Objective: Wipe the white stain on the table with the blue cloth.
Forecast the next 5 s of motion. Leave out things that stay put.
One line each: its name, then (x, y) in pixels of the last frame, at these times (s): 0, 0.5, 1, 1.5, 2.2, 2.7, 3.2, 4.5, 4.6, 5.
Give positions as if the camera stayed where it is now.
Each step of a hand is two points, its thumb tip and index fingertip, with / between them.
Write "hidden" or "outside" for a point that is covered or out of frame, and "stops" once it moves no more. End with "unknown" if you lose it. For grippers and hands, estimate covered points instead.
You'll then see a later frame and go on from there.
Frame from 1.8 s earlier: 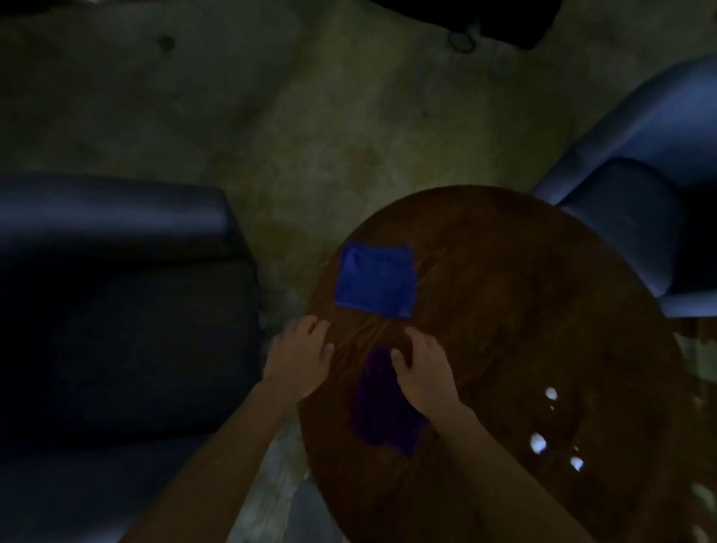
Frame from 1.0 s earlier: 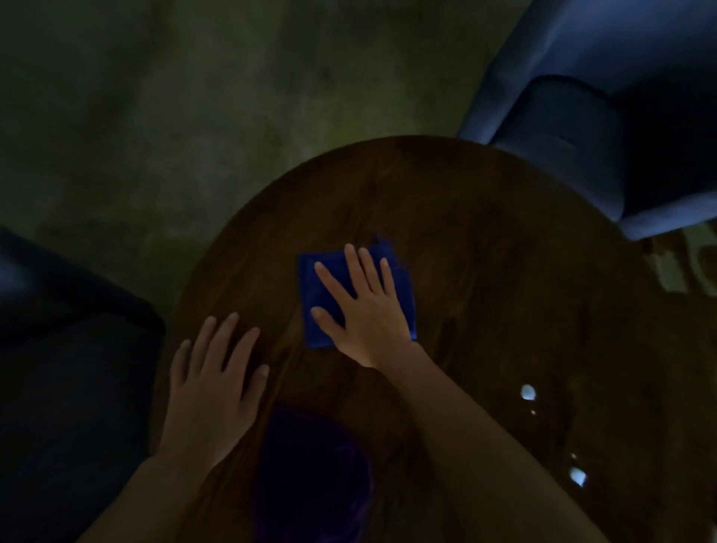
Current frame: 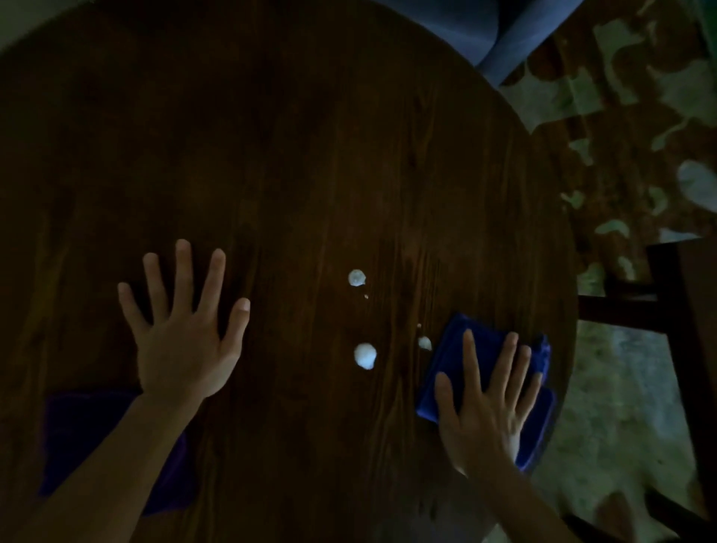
blue cloth: (486, 390) (459, 239) (462, 183) (489, 209) (417, 229) (535, 341) (486, 268) (419, 442) (481, 429) (400, 433)
left hand: (243, 301)/(213, 254) (241, 302)/(211, 253) (241, 302)/(212, 253) (244, 302)/(214, 252) (243, 299)/(214, 252) (248, 297)/(219, 248) (244, 300)/(215, 251) (244, 302)/(214, 251) (245, 301)/(216, 252) (228, 298)/(212, 252)
right hand: (441, 373)/(467, 333) (417, 245)/(435, 202) (416, 180)/(431, 136) (446, 213)/(456, 164) (377, 256)/(364, 207) (498, 338)/(510, 297) (450, 260)/(473, 221) (394, 491)/(366, 446) (451, 461)/(430, 416) (365, 474)/(348, 423)

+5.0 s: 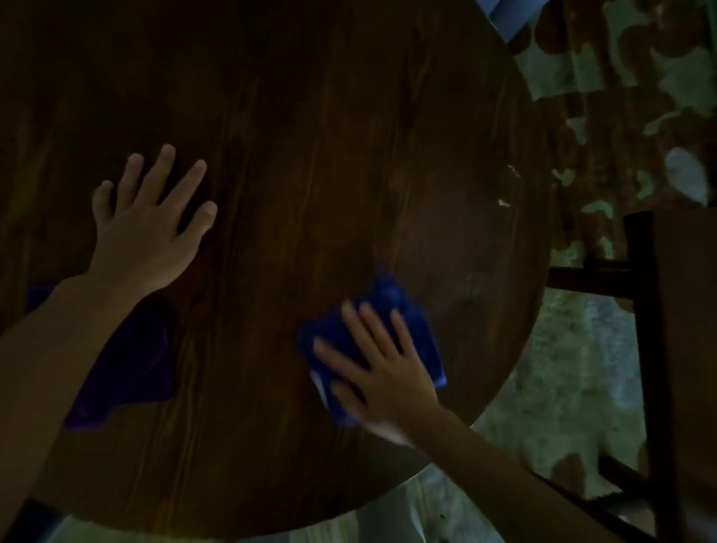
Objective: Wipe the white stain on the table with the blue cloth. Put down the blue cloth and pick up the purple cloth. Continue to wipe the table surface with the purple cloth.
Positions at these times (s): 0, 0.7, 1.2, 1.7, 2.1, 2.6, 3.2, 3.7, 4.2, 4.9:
blue cloth: (372, 349) (357, 131) (33, 178) (0, 177) stops
purple cloth: (105, 354) (105, 354) (105, 354) (130, 340) (388, 210) (453, 263) (415, 348) (491, 264) (473, 279) (471, 230)
left hand: (211, 202)/(197, 161) (0, 272)/outside outside (19, 362)/outside (122, 314)/(94, 269) (211, 272)/(182, 230) (205, 273)/(176, 232) stops
right hand: (335, 385)/(323, 338) (306, 123)/(321, 76) outside (69, 410)/(48, 338) (357, 232)/(365, 183) (426, 284)/(432, 239) (378, 374)/(395, 324) (454, 264)/(478, 229) (446, 303)/(463, 254) (430, 212)/(465, 185)

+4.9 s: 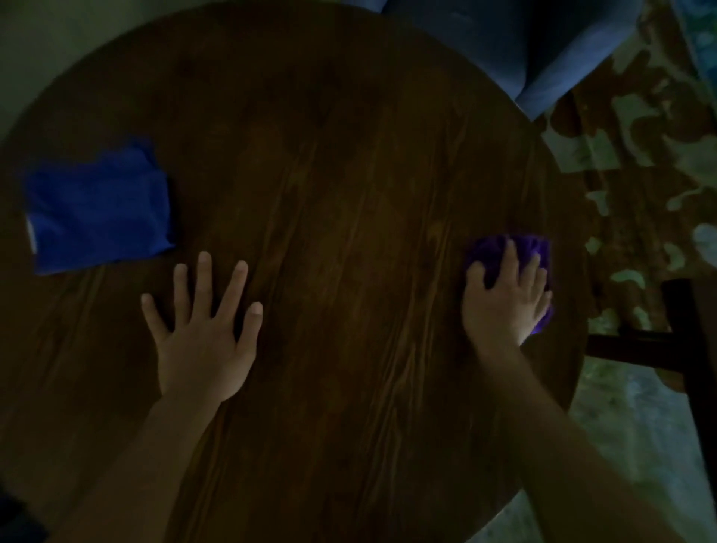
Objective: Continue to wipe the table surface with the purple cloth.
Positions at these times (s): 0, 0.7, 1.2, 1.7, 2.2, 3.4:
purple cloth: (509, 282) (328, 378) (317, 289) (284, 222) (441, 209) (416, 262)
left hand: (256, 303)/(236, 260) (255, 303)/(236, 262) (252, 302)/(236, 263) (256, 308)/(233, 266) (254, 301)/(232, 262) (122, 379)/(100, 335)
right hand: (471, 261)/(503, 239) (324, 426)/(288, 383) (305, 333)/(279, 288) (273, 260)/(245, 219) (417, 215)/(430, 186) (384, 277)/(395, 237)

